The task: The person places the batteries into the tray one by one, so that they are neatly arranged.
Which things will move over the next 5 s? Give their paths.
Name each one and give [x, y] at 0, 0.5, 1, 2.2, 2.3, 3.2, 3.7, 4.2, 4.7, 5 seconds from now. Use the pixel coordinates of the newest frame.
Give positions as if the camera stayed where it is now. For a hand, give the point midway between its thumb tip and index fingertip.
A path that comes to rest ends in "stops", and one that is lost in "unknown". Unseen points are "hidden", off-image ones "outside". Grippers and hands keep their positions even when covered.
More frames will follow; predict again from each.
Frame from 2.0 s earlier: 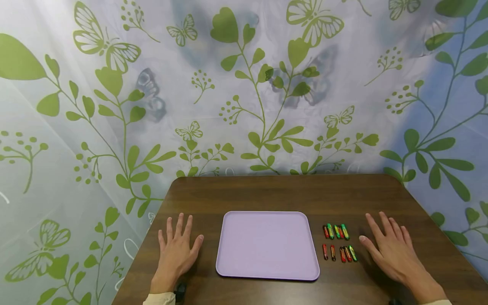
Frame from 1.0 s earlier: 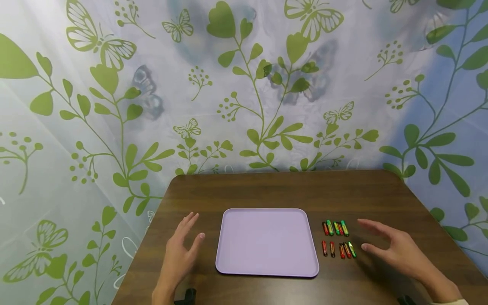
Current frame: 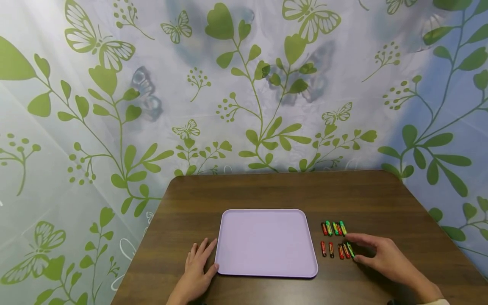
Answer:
green and yellow battery: [350, 249] [350, 249] [330, 237] [250, 226] [243, 227] [223, 239] stops
right hand: [353, 250] [351, 251] [332, 238] [251, 228] [245, 229] [222, 239] [222, 238] [239, 235] [262, 229] [277, 230]

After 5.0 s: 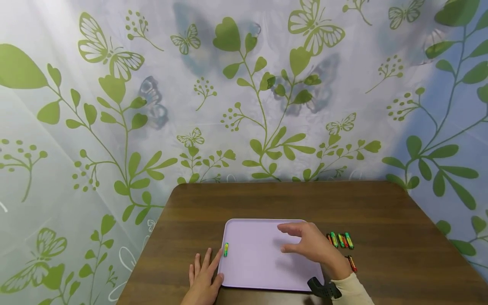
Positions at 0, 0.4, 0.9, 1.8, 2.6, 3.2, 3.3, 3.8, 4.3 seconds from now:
red and black battery: [352, 263] [352, 263] [352, 263] [352, 263] [356, 263] [317, 237] [311, 235] [289, 228] [270, 226]
left hand: [226, 264] [226, 264] [226, 263] [233, 275] [231, 270] unknown
right hand: [282, 239] [308, 242] [334, 250] [364, 269] [358, 265] [319, 237] [312, 234] [290, 229] [270, 227]

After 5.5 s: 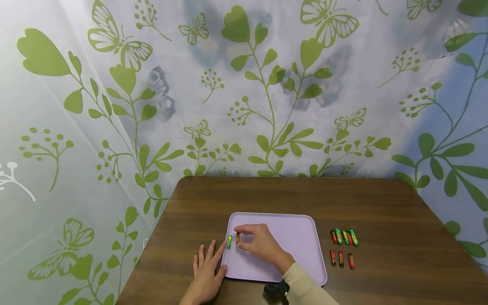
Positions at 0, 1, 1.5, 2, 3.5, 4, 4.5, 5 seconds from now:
right hand: [239, 239] [234, 241] [253, 232] [269, 232] [346, 251] [357, 260] [355, 262] [350, 254]

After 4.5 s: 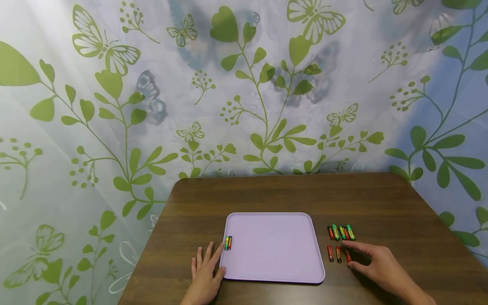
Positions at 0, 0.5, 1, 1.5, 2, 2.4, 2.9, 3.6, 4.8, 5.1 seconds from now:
red and black battery: [348, 255] [342, 248] [321, 233] [290, 225] [267, 224] [253, 227] [242, 233] [231, 240] stops
right hand: [349, 257] [343, 249] [323, 234] [292, 226] [268, 226] [255, 228] [244, 234] [233, 242] [241, 240] [252, 236]

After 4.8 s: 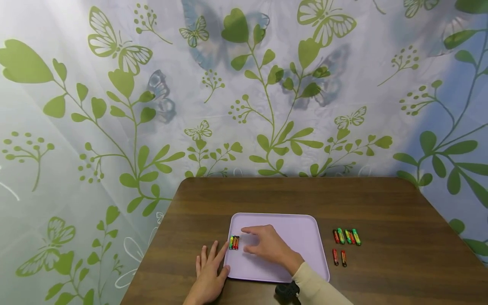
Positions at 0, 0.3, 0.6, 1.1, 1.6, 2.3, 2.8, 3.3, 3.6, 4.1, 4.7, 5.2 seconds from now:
red and black battery: [343, 258] [343, 258] [343, 258] [343, 258] [343, 258] [343, 258] [344, 257] [332, 248] [314, 240] [279, 235] [254, 235] [244, 241]
right hand: [246, 241] [258, 238] [272, 237] [298, 241] [325, 251] [346, 258] [345, 260] [333, 250] [316, 242] [281, 236] [255, 237] [245, 242]

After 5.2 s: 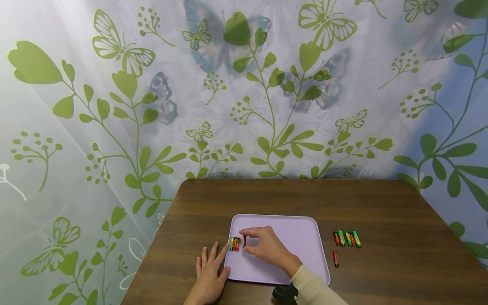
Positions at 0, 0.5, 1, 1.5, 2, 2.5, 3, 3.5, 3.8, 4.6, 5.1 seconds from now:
red and black battery: [335, 259] [335, 259] [335, 259] [335, 259] [335, 259] [335, 259] [335, 259] [335, 259] [332, 253] [325, 245] [293, 236]
right hand: [246, 242] [242, 244] [240, 245] [252, 247] [272, 244] [290, 241] [311, 239] [328, 245] [329, 252] [324, 245] [293, 237]

